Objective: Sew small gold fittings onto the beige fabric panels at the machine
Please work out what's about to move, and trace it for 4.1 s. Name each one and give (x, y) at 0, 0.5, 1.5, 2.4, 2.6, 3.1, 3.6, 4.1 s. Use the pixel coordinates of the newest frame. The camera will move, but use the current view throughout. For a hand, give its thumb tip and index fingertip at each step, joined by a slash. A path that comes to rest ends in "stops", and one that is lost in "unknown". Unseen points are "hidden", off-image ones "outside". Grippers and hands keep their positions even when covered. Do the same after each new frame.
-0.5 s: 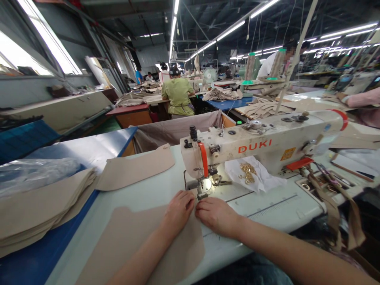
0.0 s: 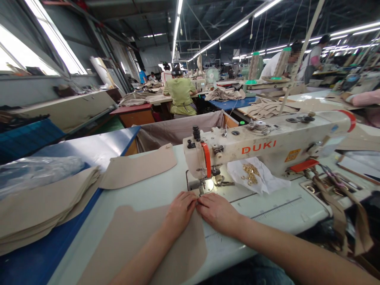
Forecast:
beige fabric panel: (147, 242) (146, 243) (160, 222) (164, 215) (163, 219) (161, 224) (161, 219) (160, 220)
left hand: (196, 199)/(199, 202) (195, 201)/(199, 201) (203, 190)/(206, 191) (202, 186)/(205, 187) (202, 186)/(205, 188) (200, 193)/(205, 188) stops
right hand: (199, 212)/(196, 208) (199, 213)/(200, 212) (206, 201)/(205, 199) (206, 195)/(204, 195) (207, 197)/(205, 196) (205, 202)/(206, 202) stops

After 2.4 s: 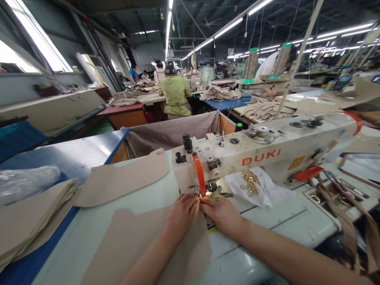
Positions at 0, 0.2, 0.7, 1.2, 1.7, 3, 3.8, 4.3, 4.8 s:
beige fabric panel: (150, 245) (148, 251) (146, 257) (147, 250) (145, 251) (40, 229) (117, 185) stops
beige fabric panel: (32, 215) (32, 215) (32, 215) (32, 215) (32, 215) (32, 215) (32, 215) (35, 266) outside
left hand: (197, 200)/(201, 201) (197, 201)/(201, 202) (195, 208)/(201, 201) (194, 206)/(200, 200) (195, 207)/(199, 199) (24, 266)/(46, 243) (116, 206)/(105, 191) unknown
right hand: (202, 210)/(200, 210) (203, 213)/(200, 211) (201, 219)/(201, 219) (201, 216)/(201, 217) (200, 216)/(202, 218) (194, 244)/(187, 235) (199, 236)/(191, 236) (197, 239)/(191, 238) (196, 241)/(188, 233)

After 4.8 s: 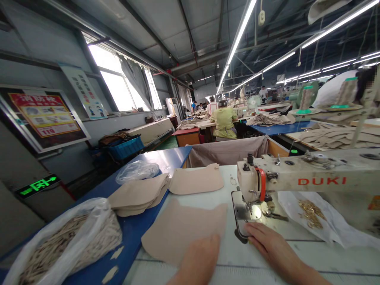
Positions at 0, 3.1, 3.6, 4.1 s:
beige fabric panel: (184, 230) (215, 214) (214, 213) (212, 213)
left hand: (207, 246)/(214, 247) (236, 215)/(238, 217) unknown
right hand: (250, 238)/(242, 230) (301, 215)/(290, 214) (298, 209)/(298, 213) (300, 203)/(294, 205)

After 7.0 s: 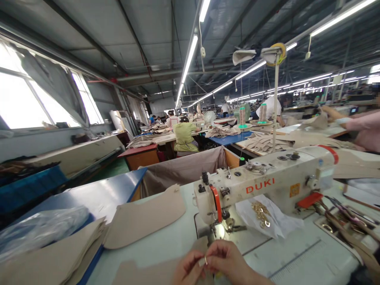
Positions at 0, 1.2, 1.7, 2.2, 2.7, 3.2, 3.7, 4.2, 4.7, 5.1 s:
beige fabric panel: (151, 273) (151, 273) (151, 273) (151, 273) (151, 273) (151, 273) outside outside outside outside
small gold ring fitting: (206, 260) (206, 259) (208, 260) (208, 259) (208, 260) (208, 261) (208, 263) (202, 256) (208, 251) hidden
left hand: (206, 261)/(208, 268) (205, 261)/(204, 265) (207, 264)/(208, 261) (205, 263)/(205, 263) (206, 263)/(208, 265) (205, 264)/(206, 266) (196, 264)/(198, 247) (193, 276)/(195, 258) (206, 257)/(211, 262) (206, 255)/(211, 261)
right hand: (204, 261)/(208, 261) (211, 262)/(212, 269) (213, 261)/(213, 269) (212, 263)/(211, 267) (212, 263)/(209, 267) (212, 263)/(209, 268) (218, 261)/(216, 269) (211, 257)/(211, 263) (211, 255)/(211, 261) (218, 253)/(217, 260)

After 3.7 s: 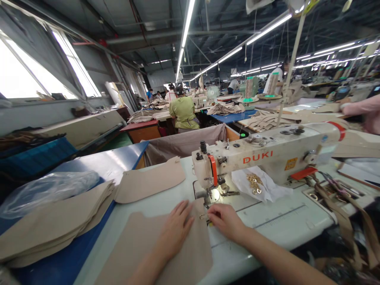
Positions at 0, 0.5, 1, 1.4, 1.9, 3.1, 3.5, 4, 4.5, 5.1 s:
beige fabric panel: (154, 248) (154, 258) (157, 254) (159, 252) (159, 248) (159, 248) (158, 248) (160, 245) stops
small gold ring fitting: (202, 217) (197, 212) (202, 209) hidden hidden hidden hidden hidden hidden hidden
left hand: (191, 217)/(194, 206) (189, 225)/(191, 213) (200, 212)/(204, 217) (200, 211)/(204, 216) (200, 212)/(204, 216) (202, 210)/(204, 215) (202, 211)/(204, 215) (202, 210)/(205, 214) stops
right hand: (210, 216)/(208, 221) (205, 213)/(205, 217) (204, 211)/(205, 215) (211, 210)/(210, 215) (211, 236)/(210, 231) (206, 227)/(206, 222) (206, 230)/(207, 230) (206, 229)/(206, 229) (206, 229)/(206, 228) (206, 223)/(205, 220)

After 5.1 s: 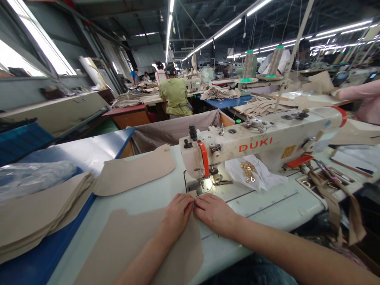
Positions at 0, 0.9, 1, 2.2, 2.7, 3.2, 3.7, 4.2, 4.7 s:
beige fabric panel: (142, 245) (157, 227) (158, 226) (159, 224) (159, 224) (158, 219) (157, 224) (140, 255) (128, 228)
left hand: (192, 202)/(197, 205) (201, 189)/(204, 192) (201, 187)/(204, 190) (200, 189)/(204, 187) (199, 196)/(203, 189) (199, 193)/(200, 185) (199, 194)/(201, 186) (189, 218)/(194, 201) (75, 254)/(94, 227)
right hand: (196, 215)/(195, 211) (205, 202)/(205, 200) (205, 201)/(205, 199) (205, 199)/(205, 199) (204, 203)/(204, 202) (204, 200)/(204, 199) (204, 200)/(204, 200) (198, 224)/(198, 223) (198, 221)/(190, 215)

